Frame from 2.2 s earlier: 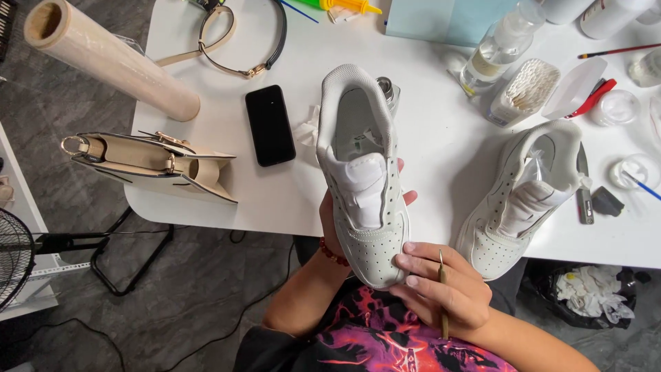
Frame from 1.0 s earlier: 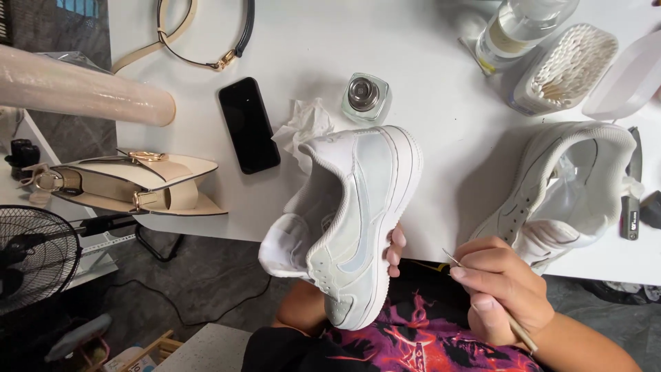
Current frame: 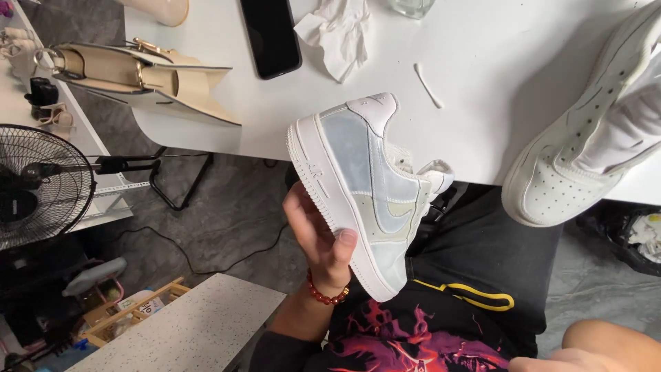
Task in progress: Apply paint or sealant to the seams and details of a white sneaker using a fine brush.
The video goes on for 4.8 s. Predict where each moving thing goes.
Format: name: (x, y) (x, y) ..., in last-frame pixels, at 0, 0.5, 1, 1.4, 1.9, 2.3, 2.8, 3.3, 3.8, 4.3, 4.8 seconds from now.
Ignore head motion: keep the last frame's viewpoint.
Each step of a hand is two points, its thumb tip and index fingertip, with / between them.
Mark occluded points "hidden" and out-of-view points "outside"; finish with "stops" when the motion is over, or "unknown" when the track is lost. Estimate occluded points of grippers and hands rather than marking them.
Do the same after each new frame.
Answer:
white sneaker with pale blue panels: (362, 191) (346, 251) (338, 263) (335, 266) (349, 256) (348, 205) (366, 233) (376, 252) (369, 271) (376, 254) (375, 211)
thin wooden-handled detail tool: (506, 292) (479, 322) (444, 345) (436, 347) (425, 356) (445, 336) (446, 321) (433, 345) outside outside outside
left hand: (350, 232)/(310, 177) (334, 300)/(298, 232) (354, 327)/(287, 275) (353, 333)/(287, 284) (343, 310)/(312, 242) (377, 264)/(349, 227) (382, 302)/(331, 240) (396, 343)/(294, 257) (394, 328)/(291, 295) (399, 365)/(308, 351) (362, 260)/(322, 252)
right hand: (600, 366)/(588, 353) (453, 316)/(455, 306) (421, 322)/(426, 317) (413, 325)/(418, 322) (400, 327)/(407, 328) (415, 311)/(428, 311) (428, 296)/(446, 295) (411, 320)/(427, 316) (397, 368)/outside (410, 350)/(418, 353) (415, 351)/(419, 349)

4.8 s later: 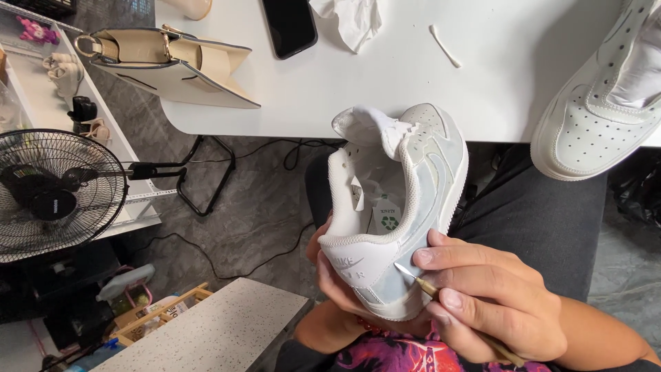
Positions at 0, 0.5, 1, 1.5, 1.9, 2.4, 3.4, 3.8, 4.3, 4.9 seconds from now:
white sneaker with pale blue panels: (393, 212) (391, 214) (390, 211) (390, 212) (391, 212) (393, 212) (413, 226) (412, 233) (432, 225) (416, 225)
thin wooden-handled detail tool: (462, 316) (454, 319) (459, 317) (461, 315) (465, 312) (491, 312) (523, 345) (503, 335) (521, 369) (542, 309)
left hand: (381, 261)/(340, 254) (370, 269)/(329, 260) (367, 268)/(327, 257) (414, 311)/(340, 288) (415, 281)/(330, 253) (436, 300)/(330, 253) (461, 293)/(363, 288) (460, 312)/(351, 291) (495, 318)/(415, 310) (468, 316)/(360, 287)
right hand: (439, 302)/(443, 290) (430, 304)/(435, 293) (434, 302)/(434, 291) (434, 297)/(436, 284) (435, 301)/(442, 288) (443, 300)/(449, 284) (458, 323)/(501, 332) (442, 297)/(490, 318) (484, 313)/(511, 338) (512, 289)/(534, 297)

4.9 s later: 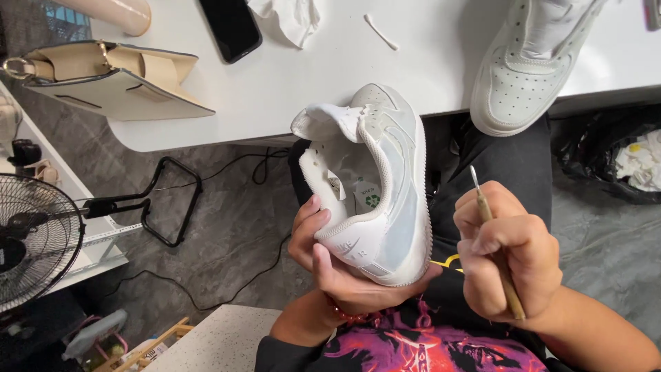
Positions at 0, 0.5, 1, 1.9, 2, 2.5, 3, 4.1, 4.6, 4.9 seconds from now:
white sneaker with pale blue panels: (372, 186) (372, 182) (383, 175) (350, 179) (346, 178) (335, 172) (332, 173) (331, 173) (334, 177) (334, 179)
thin wooden-handled detail tool: (498, 246) (459, 272) (451, 279) (431, 252) (424, 253) (419, 231) (404, 237) (403, 242) (404, 241) (395, 252)
left hand: (437, 268)/(319, 245) (426, 252)/(321, 239) (442, 262)/(369, 244) (414, 260)/(282, 220) (407, 256)/(273, 217) (398, 256)/(258, 211) (396, 256)/(258, 206) (394, 251)/(256, 206) (394, 256)/(259, 210) (395, 255)/(262, 218)
right hand: (472, 235)/(487, 235) (394, 247)/(440, 252) (415, 240)/(437, 254) (408, 257)/(415, 241) (403, 257)/(408, 238) (401, 236)/(401, 214) (384, 246)/(384, 228) (386, 250)/(387, 236) (387, 246)/(388, 234) (378, 253)/(382, 241)

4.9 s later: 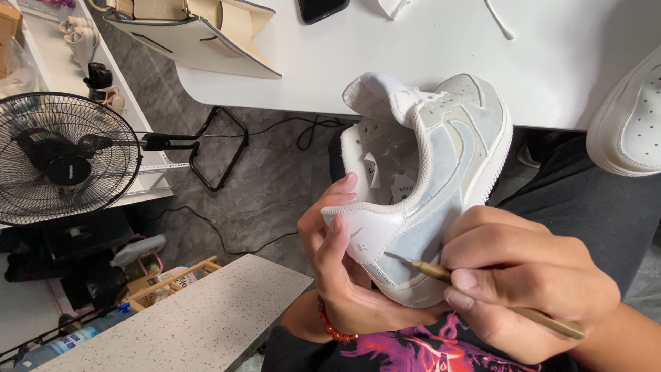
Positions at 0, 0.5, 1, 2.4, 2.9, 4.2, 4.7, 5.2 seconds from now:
thin wooden-handled detail tool: (485, 293) (487, 296) (488, 293) (501, 290) (515, 284) (543, 275) (546, 273) (537, 291)
left hand: (468, 286)/(335, 222) (470, 292)/(336, 217) (465, 293)/(336, 213) (466, 294)/(345, 214) (467, 299)/(353, 214) (469, 298)/(383, 215) (467, 300)/(393, 216) (464, 298)/(388, 210)
right hand: (458, 285)/(473, 278) (457, 284)/(475, 278) (459, 283)/(478, 279) (468, 281)/(481, 278) (482, 288)/(492, 280) (517, 278)/(526, 271) (511, 278)/(519, 268) (496, 288)/(512, 284)

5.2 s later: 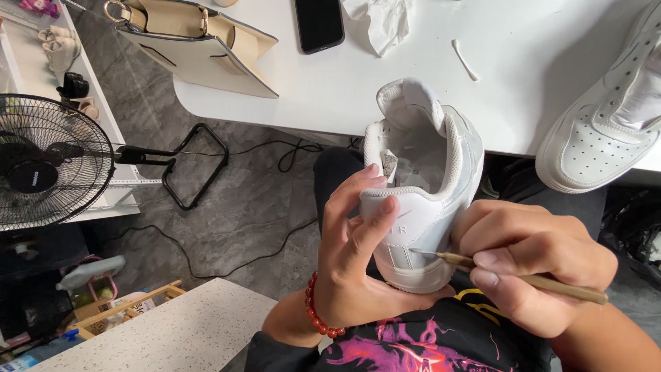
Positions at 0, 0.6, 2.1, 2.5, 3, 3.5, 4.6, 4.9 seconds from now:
white sneaker with pale blue panels: (421, 188) (424, 188) (428, 188) (430, 189) (435, 187) (438, 184) (426, 212) (426, 210)
thin wooden-handled detail tool: (510, 274) (521, 273) (538, 263) (538, 260) (539, 254) (543, 246) (499, 313) (490, 317)
left hand: (449, 291)/(396, 202) (449, 292)/(398, 204) (428, 298)/(393, 252) (432, 295)/(386, 258) (444, 292)/(390, 249) (444, 291)/(394, 243) (455, 311)/(380, 239) (462, 314)/(381, 250)
right hand: (478, 274)/(491, 268) (488, 279)/(500, 269) (512, 272)/(515, 263) (521, 271)/(520, 258) (531, 263)/(526, 248) (541, 254)/(534, 238) (468, 296)/(491, 283) (456, 298)/(479, 292)

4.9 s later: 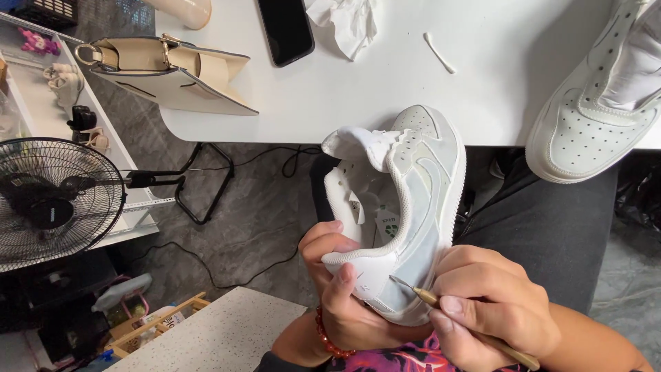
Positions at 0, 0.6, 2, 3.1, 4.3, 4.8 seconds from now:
white sneaker with pale blue panels: (398, 215) (394, 208) (393, 206) (392, 209) (381, 212) (395, 181)
thin wooden-handled detail tool: (467, 322) (443, 297) (440, 301) (463, 308) (506, 265) (486, 226)
left hand: (450, 315)/(344, 266) (452, 311)/(341, 258) (433, 293)/(337, 257) (442, 293)/(336, 263) (426, 307)/(319, 264) (392, 333)/(335, 258)
right hand: (435, 303)/(451, 298) (421, 293)/(443, 291) (413, 288)/(438, 286) (428, 281)/(447, 278) (470, 244)/(477, 224) (434, 252)/(464, 213)

